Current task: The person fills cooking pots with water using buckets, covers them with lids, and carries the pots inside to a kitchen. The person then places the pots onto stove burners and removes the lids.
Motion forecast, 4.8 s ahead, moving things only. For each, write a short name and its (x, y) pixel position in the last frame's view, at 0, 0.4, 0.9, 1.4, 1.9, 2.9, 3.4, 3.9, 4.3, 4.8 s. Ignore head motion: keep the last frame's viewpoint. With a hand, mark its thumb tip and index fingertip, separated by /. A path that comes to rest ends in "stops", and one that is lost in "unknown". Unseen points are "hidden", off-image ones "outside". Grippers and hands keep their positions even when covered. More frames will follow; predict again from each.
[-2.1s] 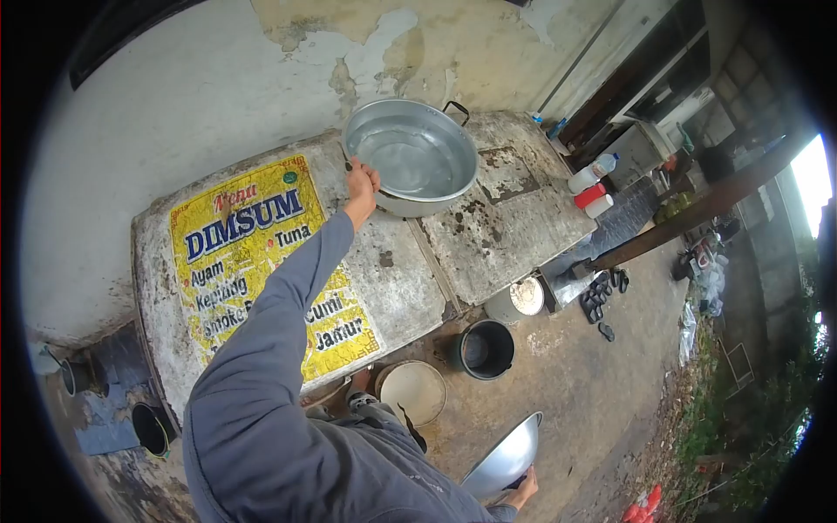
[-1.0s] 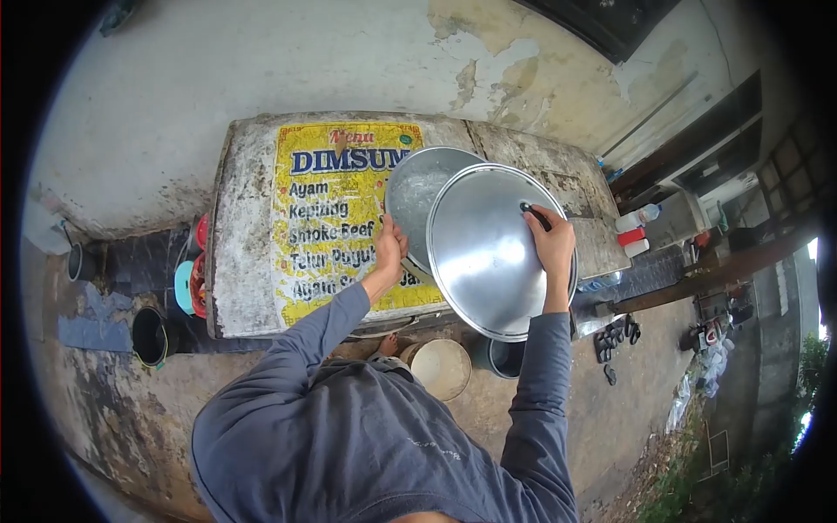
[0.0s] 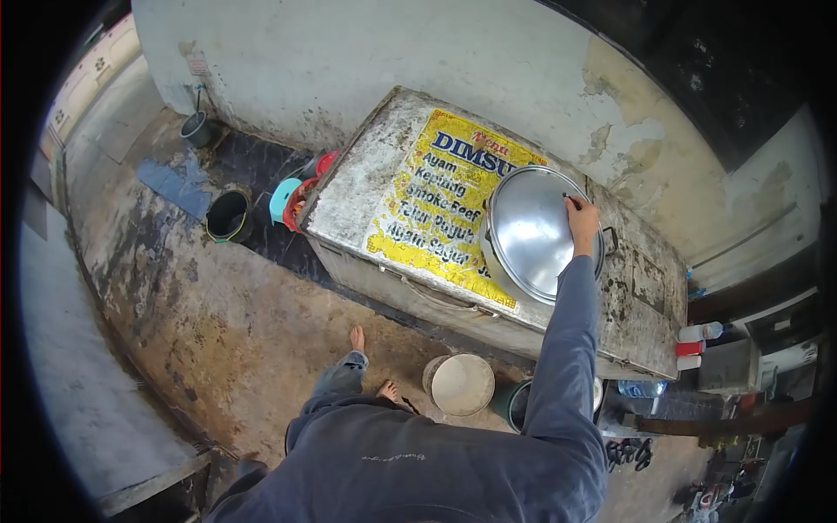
large aluminium pot with two black handles: (534, 241) (534, 241) (534, 241) (534, 241) (538, 245) (526, 313) (479, 439) outside outside outside
domed metal lid with black handle: (544, 234) (541, 235) (542, 234) (545, 224) (555, 230) (550, 308) (502, 455) outside outside outside
left hand: (245, 432)/(247, 438) (282, 462)/(287, 468) (257, 331)/(257, 330) (438, 209)/(443, 207) (487, 201)/(497, 209) (524, 212)/(515, 218) (561, 367)/(548, 362) (548, 513)/(540, 511) outside outside
right hand: (567, 199)/(574, 198) (564, 199)/(570, 199) (572, 214)/(585, 213) (566, 223)/(588, 218) (626, 231)/(625, 235) (601, 375)/(584, 383) outside outside outside outside

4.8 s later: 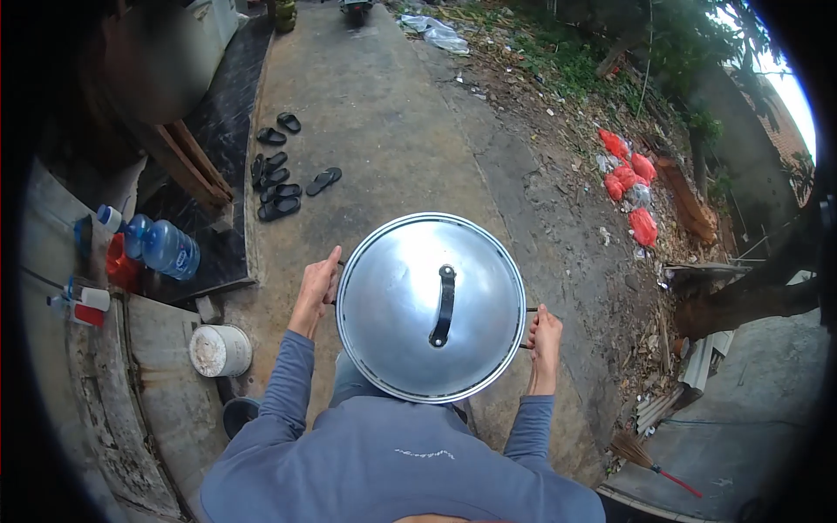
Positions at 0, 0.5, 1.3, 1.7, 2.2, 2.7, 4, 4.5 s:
large aluminium pot with two black handles: (430, 309) (403, 139) (336, 52) (284, 46) (212, 64) (144, 93) (67, 157) (53, 164)
domed metal lid with black handle: (430, 307) (401, 109) (328, 33) (277, 28) (204, 48) (135, 80) (60, 148) hidden
left hand: (338, 248)/(329, 274) (333, 84)/(327, 100) (283, 36)/(284, 43) (238, 41)/(241, 45) (174, 70)/(178, 71) (109, 103)/(111, 104) (47, 175)/(47, 176) unknown
right hand: (545, 304)/(539, 320) (486, 112)/(484, 122) (376, 17)/(379, 21) (311, 9)/(314, 11) (224, 28)/(228, 27) (154, 58)/(157, 57) (72, 124)/(73, 124) (60, 130)/(61, 131)

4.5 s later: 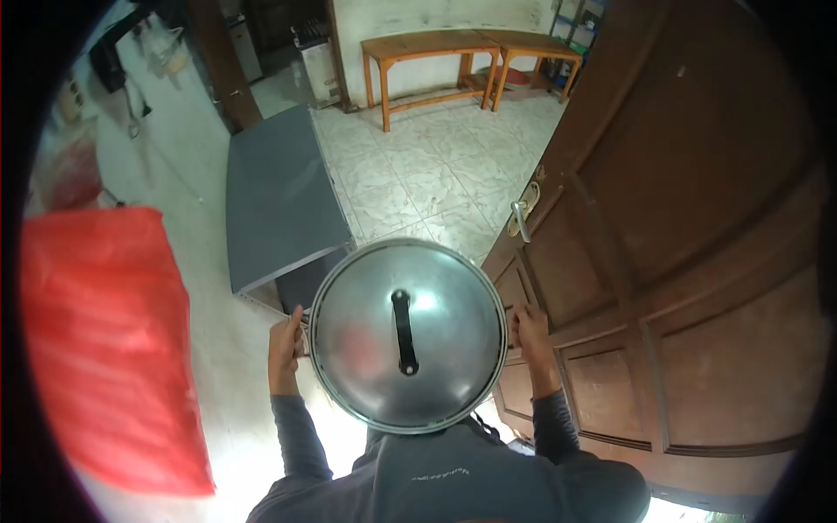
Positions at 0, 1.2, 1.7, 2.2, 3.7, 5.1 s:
large aluminium pot with two black handles: (407, 337) (403, 339) (407, 323) (418, 333) (583, 407) (609, 432)
domed metal lid with black handle: (407, 335) (416, 353) (416, 344) (407, 362) (591, 433) (626, 461)
left hand: (299, 313)/(295, 333) (324, 267)/(309, 285) (355, 236)/(333, 246) (427, 227)/(404, 229) (657, 363)/(650, 349) (681, 404)/(679, 397)
right hand: (519, 304)/(516, 320) (512, 376)/(498, 385) (489, 402)/(472, 405) (471, 434)/(456, 432) (542, 498)/(532, 491) (574, 512)/(569, 506)

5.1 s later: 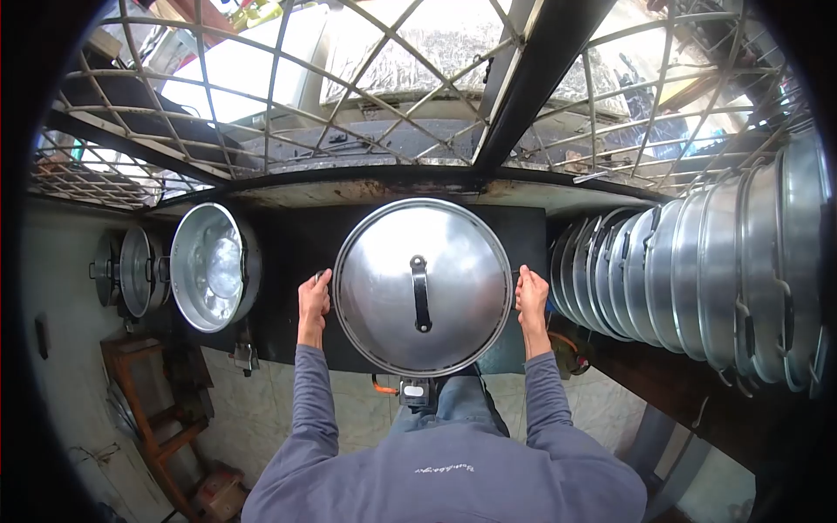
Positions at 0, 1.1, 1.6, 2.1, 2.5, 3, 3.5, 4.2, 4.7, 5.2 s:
large aluminium pot with two black handles: (422, 288) (392, 316) stops
domed metal lid with black handle: (422, 286) (404, 338) (394, 337) (402, 306) (415, 295) (232, 345) (114, 335) (114, 409) (126, 409) (130, 404)
left hand: (328, 269)/(322, 283) (301, 398)/(305, 386) (325, 508)/(332, 504) (343, 510)/(348, 507) (311, 494)/(315, 491) (302, 500)/(307, 497) (226, 488)/(230, 486) (224, 496)/(230, 494) (211, 501)/(216, 500) (195, 497)/(198, 496)
right hand: (524, 265)/(521, 283) (467, 389)/(488, 379) (413, 349)/(442, 328) (404, 298)/(414, 277) (426, 288)/(428, 263) (173, 340)/(170, 319) (89, 340)/(86, 331) (100, 412)/(99, 411) (114, 416)/(113, 416) (118, 414)/(117, 414)

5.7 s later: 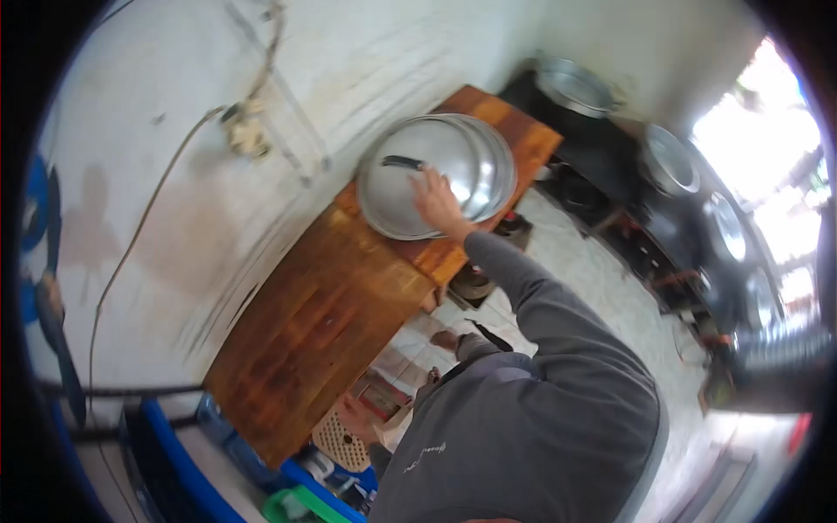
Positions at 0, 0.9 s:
left hand: (352, 396)/(350, 396) (558, 359)/(556, 356)
right hand: (420, 201)/(415, 177) (574, 462)/(571, 462)

